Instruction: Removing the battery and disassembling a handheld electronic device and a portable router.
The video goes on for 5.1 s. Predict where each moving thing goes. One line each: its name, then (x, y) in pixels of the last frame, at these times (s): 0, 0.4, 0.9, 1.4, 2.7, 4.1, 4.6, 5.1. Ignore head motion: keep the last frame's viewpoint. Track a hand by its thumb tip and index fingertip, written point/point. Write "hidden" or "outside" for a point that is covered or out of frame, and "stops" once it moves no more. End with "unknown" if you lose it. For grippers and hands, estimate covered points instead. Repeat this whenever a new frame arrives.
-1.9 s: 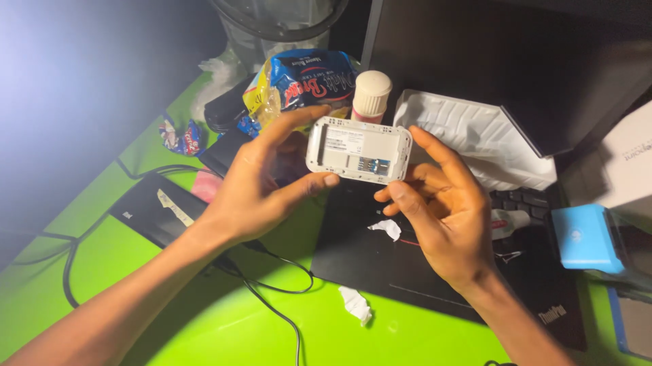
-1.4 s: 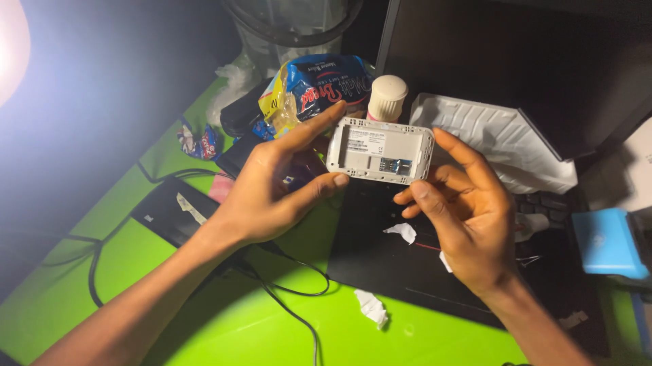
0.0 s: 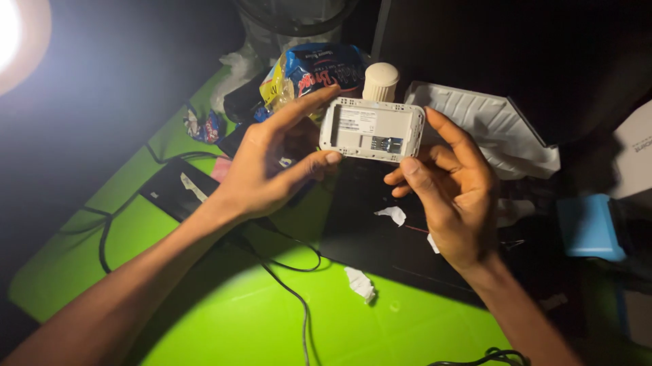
white portable router with open back: (372, 130) (369, 130) (373, 132) (373, 133) (383, 126) (370, 139) stops
left hand: (335, 159)/(335, 88) (331, 160)/(331, 91) (335, 162)/(338, 90) (336, 164)/(336, 92) (344, 160)/(340, 90) (331, 169)/(333, 98) (330, 171)/(334, 103) (333, 171)/(336, 104)
right hand: (410, 164)/(423, 110) (406, 163)/(422, 109) (410, 165)/(423, 112) (410, 165)/(424, 112) (424, 160)/(435, 111) (410, 175)/(422, 123) stops

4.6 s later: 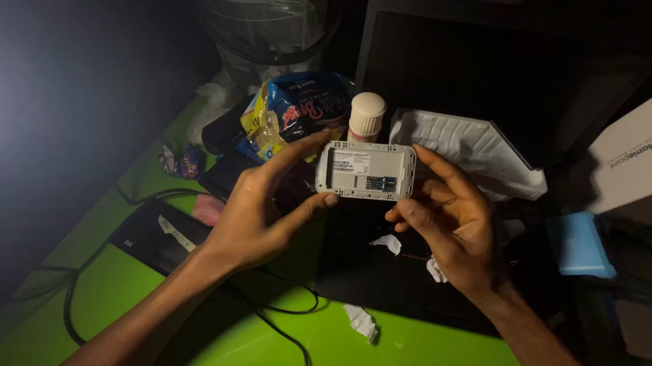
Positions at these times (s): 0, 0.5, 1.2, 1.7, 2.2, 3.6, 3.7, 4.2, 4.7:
white portable router with open back: (366, 171) (365, 169) (354, 164) (337, 154) (337, 155) (348, 177) (355, 189) (361, 194) (363, 215)
left hand: (331, 201)/(331, 134) (332, 200)/(331, 135) (321, 192)/(322, 134) (304, 175)/(305, 126) (297, 173)/(305, 124) (312, 191)/(322, 149) (319, 202)/(332, 158) (339, 220)/(343, 170) (347, 243)/(355, 182)
right hand: (406, 205)/(414, 148) (408, 201)/(416, 146) (412, 196)/(411, 150) (395, 247)/(386, 220) (391, 247)/(383, 229) (408, 209)/(401, 197) (404, 211)/(398, 205) (405, 211)/(397, 205) (404, 216)/(389, 208)

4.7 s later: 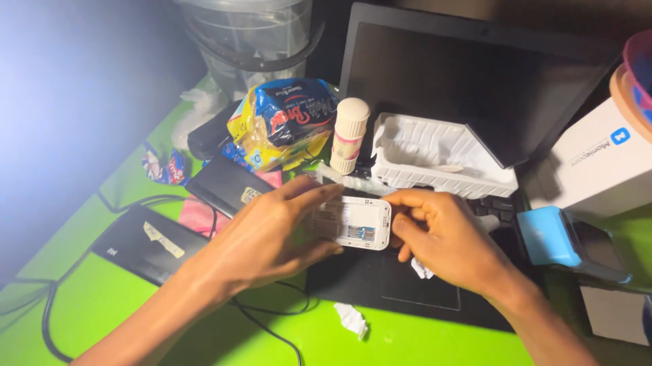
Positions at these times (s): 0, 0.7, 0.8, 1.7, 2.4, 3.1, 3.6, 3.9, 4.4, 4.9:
white portable router with open back: (348, 222) (341, 232) stops
small crumpled white paper scrap: hidden (378, 209) (374, 210) (359, 215) (360, 215) (348, 152) (341, 169) (352, 166) (352, 164) (350, 161)
left hand: (332, 251)/(339, 189) (332, 260)/(337, 206) (332, 260)/(338, 206) (336, 259)/(341, 209) (342, 219)/(351, 211) (339, 158)/(344, 160) (333, 171)/(345, 181) (339, 174)/(347, 169) (326, 165)/(336, 158) (332, 173)/(343, 157)
right hand: (388, 222)/(374, 214) (371, 219)/(366, 201) (369, 222)/(365, 207) (370, 223)/(359, 210) (371, 224)/(364, 211) (357, 159)/(353, 145) (360, 178)/(350, 164) (369, 174)/(360, 160) (369, 171)/(359, 158) (369, 167)/(357, 154)

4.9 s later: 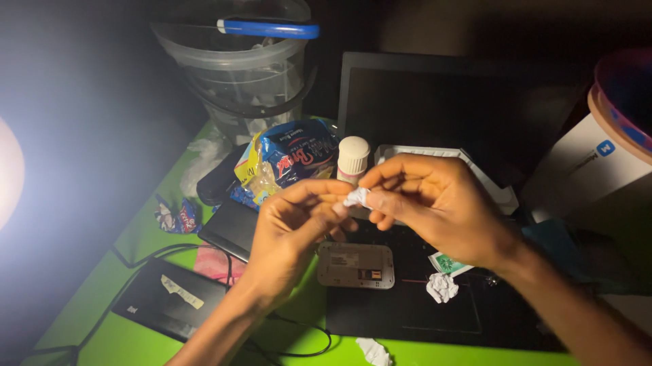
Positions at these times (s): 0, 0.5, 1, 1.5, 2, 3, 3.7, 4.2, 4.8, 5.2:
small crumpled white paper scrap: (357, 197) (360, 187) (343, 190) (352, 190) (346, 201) (341, 202) (342, 195) (346, 192) (343, 193) (337, 202)
left hand: (341, 210)/(350, 194) (339, 210)/(344, 189) (326, 196)/(337, 186) (335, 201)/(341, 194) (335, 200)/(339, 202) (334, 203)/(332, 201) (333, 199)/(328, 196) (334, 201)/(339, 202) (332, 200)/(336, 193) (323, 198)/(321, 197)
right hand: (375, 201)/(362, 189) (382, 191)/(372, 178) (360, 196)/(349, 185) (365, 197)/(355, 185) (351, 214)/(344, 197) (350, 209)/(349, 205) (347, 210)/(343, 207) (353, 205)/(348, 195) (351, 209)/(339, 195) (347, 218)/(337, 206)

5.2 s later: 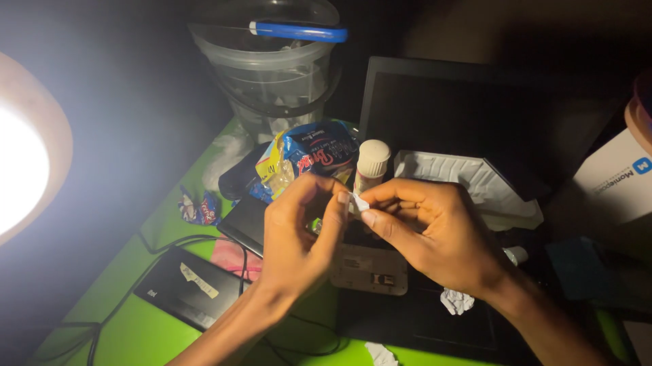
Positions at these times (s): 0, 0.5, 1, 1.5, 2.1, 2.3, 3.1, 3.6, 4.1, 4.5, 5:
small crumpled white paper scrap: (358, 203) (363, 207) (368, 195) (368, 196) (362, 199) (361, 196) (361, 200) (364, 200) (361, 208) (357, 205) (362, 210)
left hand: (343, 198)/(342, 197) (356, 207)/(348, 200) (360, 219)/(361, 207) (363, 208)/(362, 205) (358, 202)/(356, 204) (353, 201)/(356, 201) (361, 206)/(368, 205) (354, 204)/(364, 211) (348, 201)/(358, 209) (345, 197)/(355, 203) (347, 204)/(358, 209)
right hand: (367, 220)/(357, 208) (369, 222)/(360, 216) (377, 210)/(365, 202) (376, 205)/(372, 206) (367, 207)/(358, 195) (373, 203)/(362, 191) (371, 205)/(370, 206) (372, 207)/(362, 197) (380, 212)/(368, 204) (375, 211)/(367, 202) (373, 216)/(368, 205)

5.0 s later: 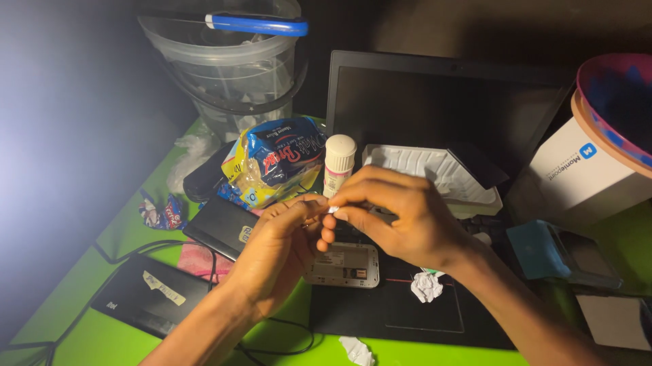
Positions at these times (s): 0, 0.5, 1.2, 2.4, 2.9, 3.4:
small crumpled white paper scrap: (333, 209) (340, 209) (338, 199) (352, 138) (346, 131) hidden
left hand: (318, 205)/(330, 208) (330, 208)/(333, 211) (332, 209)/(335, 206) (294, 207)/(300, 198) (291, 206)/(295, 196) (313, 219)/(317, 187)
right hand: (344, 215)/(338, 204) (346, 206)/(341, 204) (352, 204)/(352, 197) (359, 137)/(361, 139) (363, 137)/(364, 136) (346, 222)/(346, 214)

